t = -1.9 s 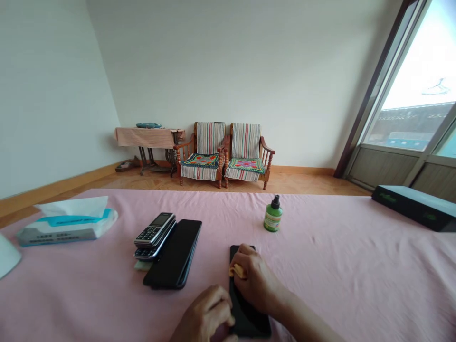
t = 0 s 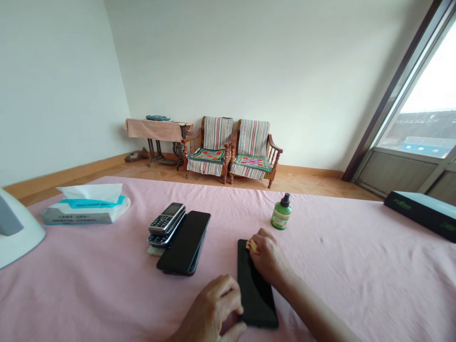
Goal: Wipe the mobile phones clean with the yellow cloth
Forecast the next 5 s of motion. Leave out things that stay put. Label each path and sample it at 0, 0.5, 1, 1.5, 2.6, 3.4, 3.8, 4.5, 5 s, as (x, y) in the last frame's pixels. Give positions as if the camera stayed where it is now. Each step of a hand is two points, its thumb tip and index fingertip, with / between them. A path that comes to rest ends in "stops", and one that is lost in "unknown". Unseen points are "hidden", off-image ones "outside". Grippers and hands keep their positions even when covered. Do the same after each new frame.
yellow cloth: (252, 245) (252, 244) (257, 281) (267, 272) (274, 281) (277, 262) (267, 294) (268, 292) (259, 296)
left hand: (235, 330)/(242, 321) (234, 330)/(241, 321) (236, 332)/(243, 322) (236, 332)/(242, 321) (236, 327)/(245, 322) (236, 328)/(248, 296) (238, 328)/(249, 297) (238, 326)/(245, 281) (238, 325)/(246, 282)
right hand: (255, 248)/(249, 253) (257, 246)/(248, 249) (261, 281)/(249, 281) (268, 272)/(258, 271) (277, 291)/(268, 295) (271, 268)/(267, 278) (274, 295)/(264, 298) (269, 291)/(264, 303) (269, 300)/(253, 304)

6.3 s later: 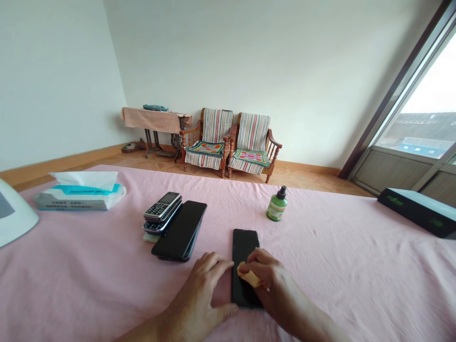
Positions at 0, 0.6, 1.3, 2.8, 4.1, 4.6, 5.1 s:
yellow cloth: (249, 276) (248, 288) (244, 277) (242, 289) (246, 306) (269, 304) (271, 279)
left hand: (233, 311)/(239, 269) (233, 309)/(238, 268) (230, 304)/(237, 264) (226, 309)/(241, 267) (218, 311)/(244, 270) (236, 311)/(243, 267) (236, 306)/(242, 267)
right hand: (256, 282)/(239, 284) (253, 290)/(233, 290) (248, 279)/(231, 282) (248, 287)/(234, 298) (258, 312)/(244, 318) (281, 312)/(264, 312) (278, 288)/(265, 285)

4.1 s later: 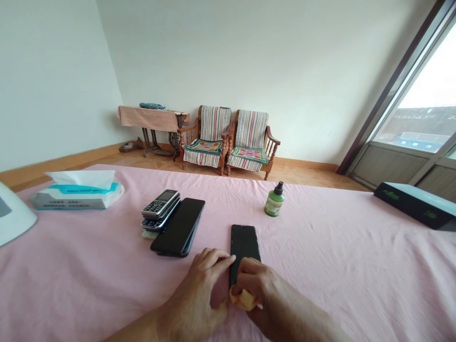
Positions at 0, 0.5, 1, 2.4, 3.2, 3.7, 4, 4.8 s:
yellow cloth: (244, 298) (266, 296) (268, 272) (261, 233) (271, 255) (268, 250) (262, 270) (262, 258)
left hand: (217, 303)/(242, 264) (234, 303)/(241, 261) (233, 298)/(240, 261) (234, 301)/(241, 261) (234, 300)/(241, 263) (232, 303)/(247, 298) (229, 300)/(247, 300) (232, 302)/(238, 281)
right hand: (255, 304)/(241, 309) (277, 303)/(261, 303) (274, 280)/(262, 278) (264, 237)/(258, 236) (270, 260)/(265, 261) (269, 255)/(261, 253) (269, 274)/(257, 273) (263, 264)/(256, 263)

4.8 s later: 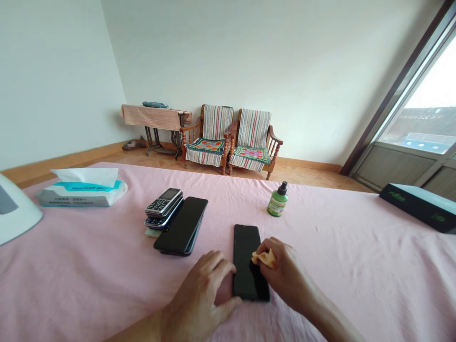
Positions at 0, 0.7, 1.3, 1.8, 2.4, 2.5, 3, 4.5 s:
yellow cloth: (265, 258) (269, 255) (256, 266) (285, 237) (270, 243) (280, 235) (276, 241) (275, 240)
black smartphone: (249, 262) (247, 263) (240, 257) (245, 260) (245, 253) stops
left hand: (235, 302)/(241, 281) (235, 305)/(245, 273) (225, 298)/(241, 288) (229, 280)/(240, 281) (229, 277)/(236, 279) (229, 277)/(235, 283) (229, 277)/(238, 280) (229, 273)/(237, 268)
right hand: (267, 265)/(259, 263) (256, 254)/(259, 258) (241, 266)/(246, 269) (275, 232)/(274, 231) (266, 243)/(260, 237) (272, 238)/(266, 232) stops

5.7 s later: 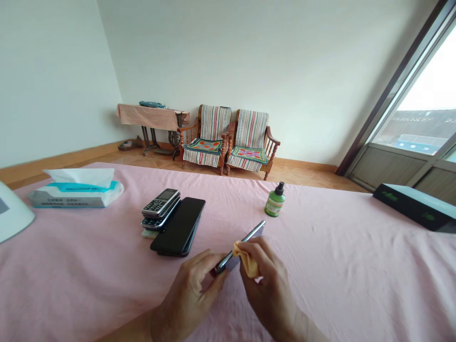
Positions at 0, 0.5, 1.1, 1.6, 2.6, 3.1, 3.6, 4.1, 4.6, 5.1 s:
yellow cloth: (247, 260) (256, 252) (274, 235) (270, 242) (272, 238) (272, 236) (267, 240) (268, 238) (262, 243) (234, 265)
left hand: (228, 271)/(234, 268) (228, 272)/(239, 265) (224, 269)/(230, 271) (224, 268)/(228, 270) (224, 268)/(228, 269) (223, 268)/(227, 271) (223, 268)/(227, 272) (224, 268)/(226, 275) (224, 269)/(229, 271) (226, 270)/(225, 278)
right hand: (247, 260)/(237, 249) (253, 254)/(242, 244) (266, 231)/(263, 229) (263, 235)/(264, 243) (265, 233)/(261, 236) (266, 235)/(261, 235) (262, 236)/(257, 230) (264, 236)/(257, 227) (259, 242)/(250, 232) (237, 267)/(223, 253)

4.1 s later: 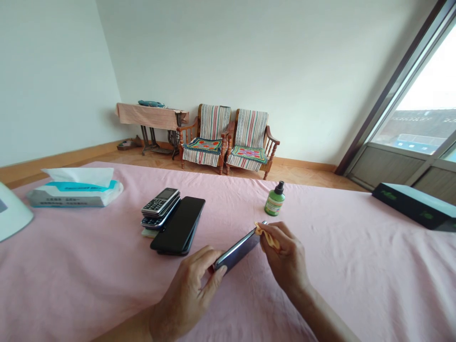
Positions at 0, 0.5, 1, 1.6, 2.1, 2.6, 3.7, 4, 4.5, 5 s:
yellow cloth: (268, 237) (262, 242) (234, 264) (265, 239) (256, 249) (254, 267) (226, 266) (239, 267) (236, 266) (248, 265)
black smartphone: (239, 250) (240, 249) (240, 247) (241, 253) (232, 256) (230, 245) (231, 246) (231, 246) (235, 245) (231, 241)
left hand: (224, 267)/(226, 274) (224, 268)/(229, 270) (226, 269)/(225, 277) (221, 277)/(223, 282) (222, 272)/(231, 260) (222, 259)/(230, 247) (224, 263)/(233, 253) (221, 263)/(231, 254) (222, 263)/(233, 251) (222, 261)/(232, 248)
right hand: (264, 235)/(257, 226) (259, 241)/(250, 231) (237, 266)/(223, 252) (263, 238)/(256, 228) (251, 243)/(243, 237) (258, 272)/(246, 264) (235, 288)/(221, 272) (243, 281)/(232, 272) (243, 278)/(233, 277) (251, 271)/(242, 268)

